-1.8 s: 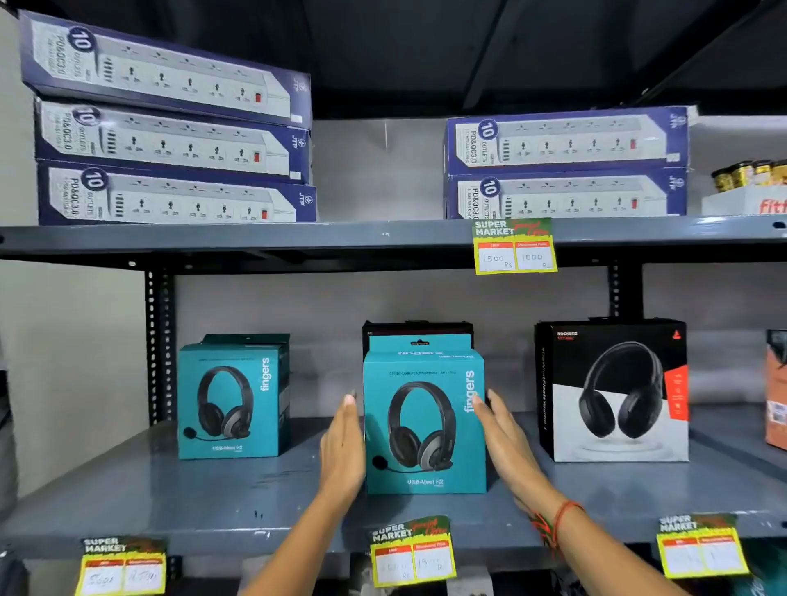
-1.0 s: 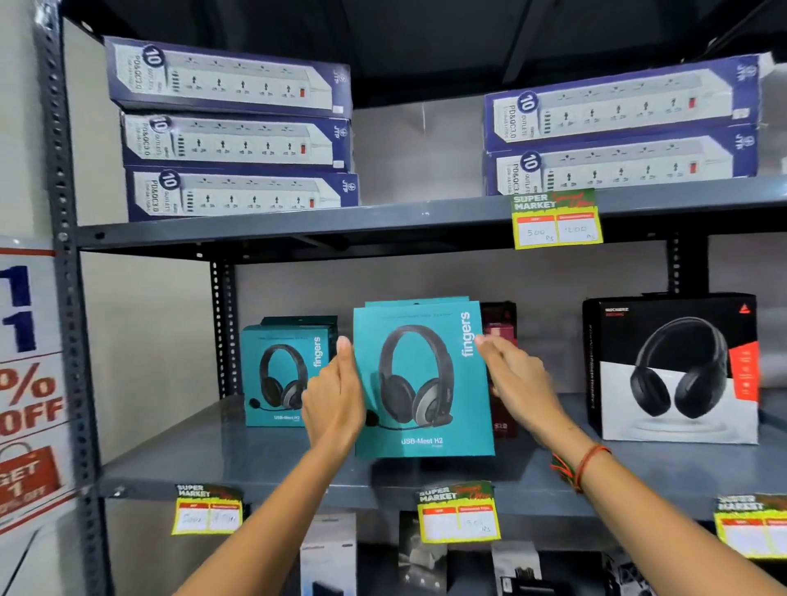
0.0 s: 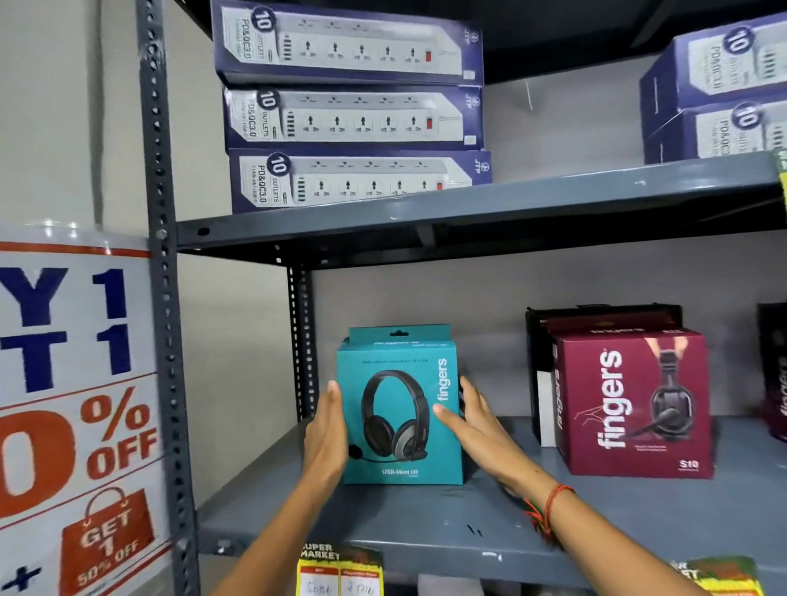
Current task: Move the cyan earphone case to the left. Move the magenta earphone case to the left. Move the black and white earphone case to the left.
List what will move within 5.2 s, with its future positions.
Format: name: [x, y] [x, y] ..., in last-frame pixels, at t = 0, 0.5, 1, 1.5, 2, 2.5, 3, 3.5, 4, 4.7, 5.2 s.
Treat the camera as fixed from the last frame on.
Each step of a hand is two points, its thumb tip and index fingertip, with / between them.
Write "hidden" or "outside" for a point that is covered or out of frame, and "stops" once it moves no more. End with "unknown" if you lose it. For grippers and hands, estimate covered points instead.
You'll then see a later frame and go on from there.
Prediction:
magenta Fingers headset box: [635, 403] [635, 403] [606, 401] [595, 399] [470, 418] [446, 432] [432, 437] stops
black and white Rockerz headphone box: outside outside outside outside outside outside outside outside outside [701, 381] [631, 388]
left hand: [330, 379]/[337, 378] [484, 327]/[450, 301] [571, 364]/[553, 371] [550, 348]/[548, 378] [461, 405]/[434, 379] [425, 392]/[382, 360] [763, 311]/[703, 281] outside outside [651, 354]/[614, 367] [562, 356]/[539, 376]
right hand: [433, 401]/[447, 368] [557, 348]/[582, 316] [695, 379]/[715, 372] [715, 349]/[703, 378] [569, 390]/[564, 400] [552, 388]/[542, 378] outside outside outside outside [725, 367]/[723, 392]

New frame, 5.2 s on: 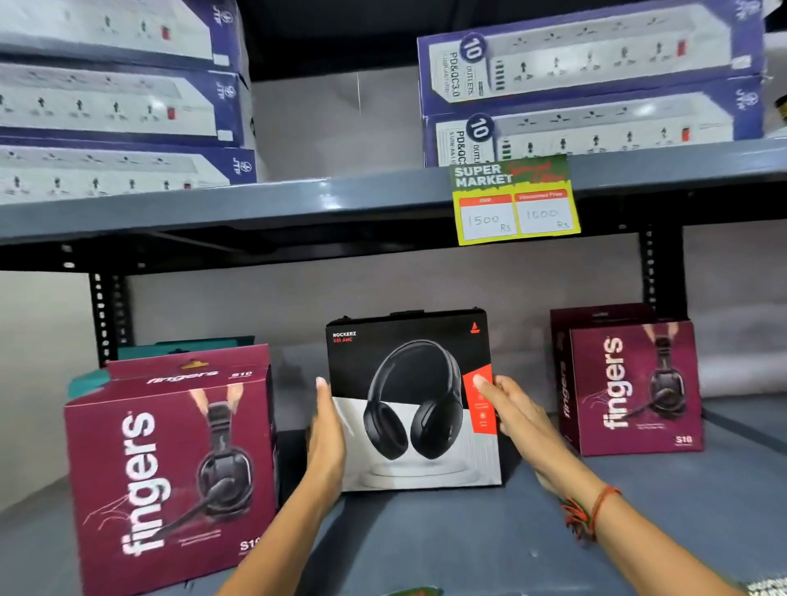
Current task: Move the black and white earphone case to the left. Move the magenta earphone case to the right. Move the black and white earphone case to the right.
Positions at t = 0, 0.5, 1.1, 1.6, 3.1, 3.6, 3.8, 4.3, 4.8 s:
magenta Fingers headset box: [172, 473] [172, 473] [191, 471] [264, 429] [652, 407] [633, 408] [639, 412] [669, 419] [706, 412]
left hand: [322, 376]/[339, 390] [334, 354]/[313, 340] [67, 453]/[56, 445] [74, 394]/[179, 423] [645, 394]/[605, 370] [668, 455]/[604, 405] [680, 460]/[613, 410] [715, 448]/[589, 394] [421, 374]/[333, 324]
right hand: [475, 380]/[477, 405] [461, 364]/[489, 326] [231, 440]/[254, 418] [311, 379]/[319, 405] [719, 390]/[706, 370] [717, 435]/[674, 399] [719, 437]/[687, 403] [778, 426]/[753, 363] [514, 381]/[574, 288]

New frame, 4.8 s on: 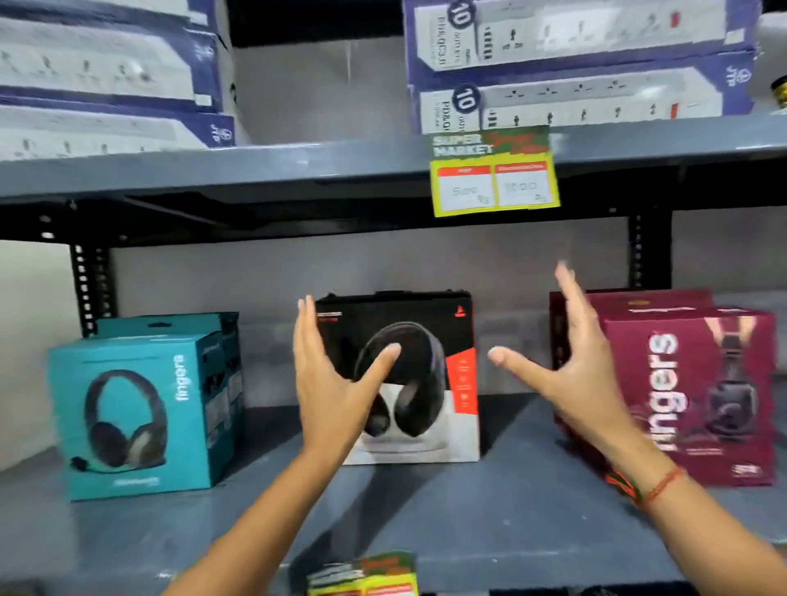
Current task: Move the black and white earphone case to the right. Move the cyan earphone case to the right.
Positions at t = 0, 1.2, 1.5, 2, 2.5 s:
cyan Fingers headset box: [138, 412] [138, 412] [138, 412] [138, 412] [203, 411]
left hand: [397, 348]/[311, 297] [362, 451]/[342, 401] [336, 439]/[317, 381] [123, 420]/[30, 363] [96, 455]/[130, 412]
right hand: [487, 355]/[552, 266] [430, 416]/[433, 390] [424, 385]/[490, 343] [123, 406]/[206, 324] [140, 420]/[163, 390]

